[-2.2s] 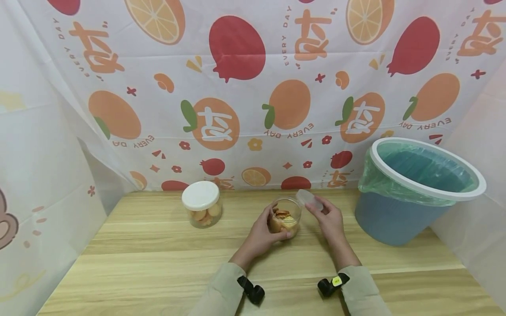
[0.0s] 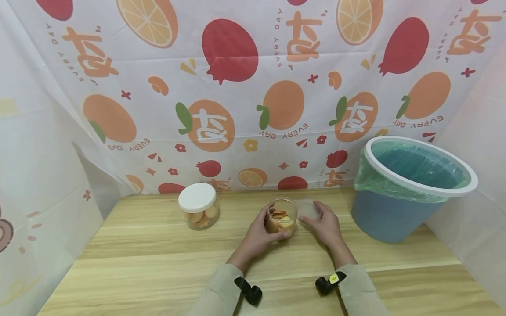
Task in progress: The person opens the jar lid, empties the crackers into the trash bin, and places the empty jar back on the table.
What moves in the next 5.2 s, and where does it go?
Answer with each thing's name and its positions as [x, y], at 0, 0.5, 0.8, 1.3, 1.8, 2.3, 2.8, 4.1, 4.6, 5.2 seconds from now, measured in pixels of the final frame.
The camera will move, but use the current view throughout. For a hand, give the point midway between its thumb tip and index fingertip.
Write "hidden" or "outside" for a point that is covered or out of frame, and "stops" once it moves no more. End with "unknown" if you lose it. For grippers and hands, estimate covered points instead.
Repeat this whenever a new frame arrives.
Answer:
right hand: [296, 210] [295, 211] [296, 210] [295, 210] [296, 207] [294, 196] [292, 192] [378, 173] [419, 179] [442, 173]

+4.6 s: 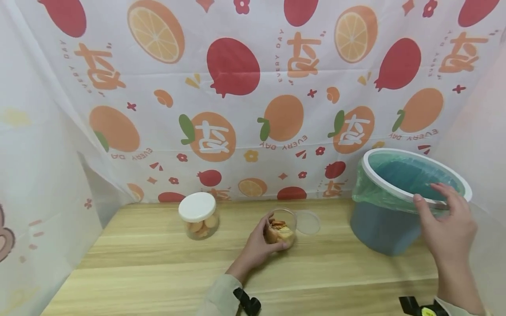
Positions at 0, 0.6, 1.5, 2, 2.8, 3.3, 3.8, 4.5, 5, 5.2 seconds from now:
clear plastic jar: [281, 228] [281, 228] [278, 227] [288, 221] [325, 173] [361, 152] [384, 149] [382, 152] [387, 153] [390, 154]
left hand: [267, 228] [268, 227] [264, 225] [275, 219] [313, 170] [346, 150] [363, 149] [365, 147] [368, 149] [370, 150]
right hand: [415, 190] [437, 184] [445, 184] [445, 184] [443, 184] [447, 184] [443, 183] stops

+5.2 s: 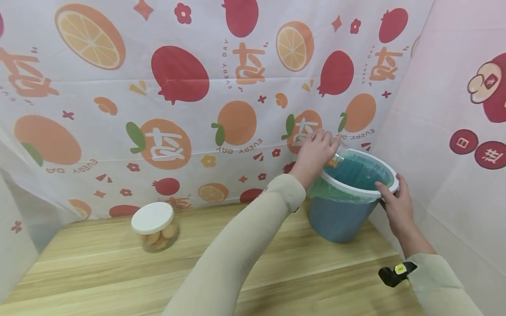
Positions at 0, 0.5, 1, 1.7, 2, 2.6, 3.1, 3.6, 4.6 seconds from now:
clear plastic jar: [333, 153] [335, 153] [342, 158] [330, 145] [300, 147] [264, 167] [244, 186] [238, 198] [231, 216]
left hand: [317, 150] [316, 150] [329, 155] [313, 142] [285, 148] [247, 169] [231, 186] [226, 200] [216, 217]

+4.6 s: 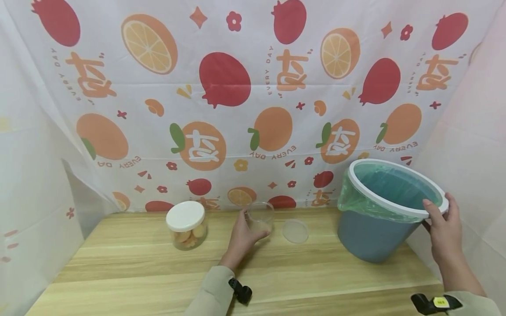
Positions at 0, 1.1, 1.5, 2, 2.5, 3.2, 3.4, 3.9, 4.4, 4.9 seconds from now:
cracker jar with white lid: [187, 225] [187, 225] [187, 225] [187, 225] [190, 225] [198, 229] [204, 231] [226, 237] [247, 243] [262, 243]
left hand: [245, 220] [235, 207] [221, 197] [186, 202] [173, 214] [185, 222] [191, 224] [214, 231] [236, 240] [251, 239]

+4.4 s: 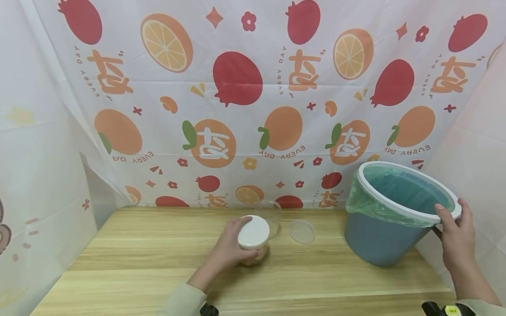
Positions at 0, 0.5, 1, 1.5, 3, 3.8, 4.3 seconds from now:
cracker jar with white lid: [254, 241] [269, 241] stops
left hand: [243, 237] [258, 237] [261, 236] [261, 237] [253, 232] [255, 239] [254, 240]
right hand: [439, 202] [439, 203] [439, 203] [446, 202] [278, 219] [264, 230] [263, 231]

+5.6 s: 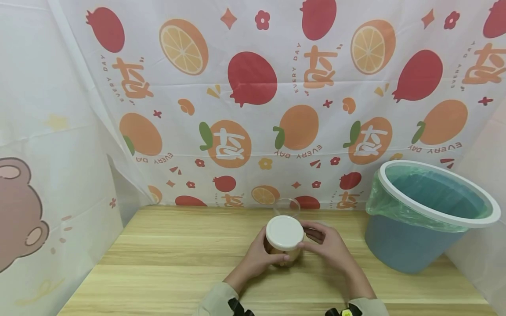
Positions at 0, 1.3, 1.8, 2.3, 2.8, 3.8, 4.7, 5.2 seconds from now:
right hand: [286, 234] [276, 231] [273, 230] [279, 228] [284, 234] [285, 236] [277, 233] [272, 231]

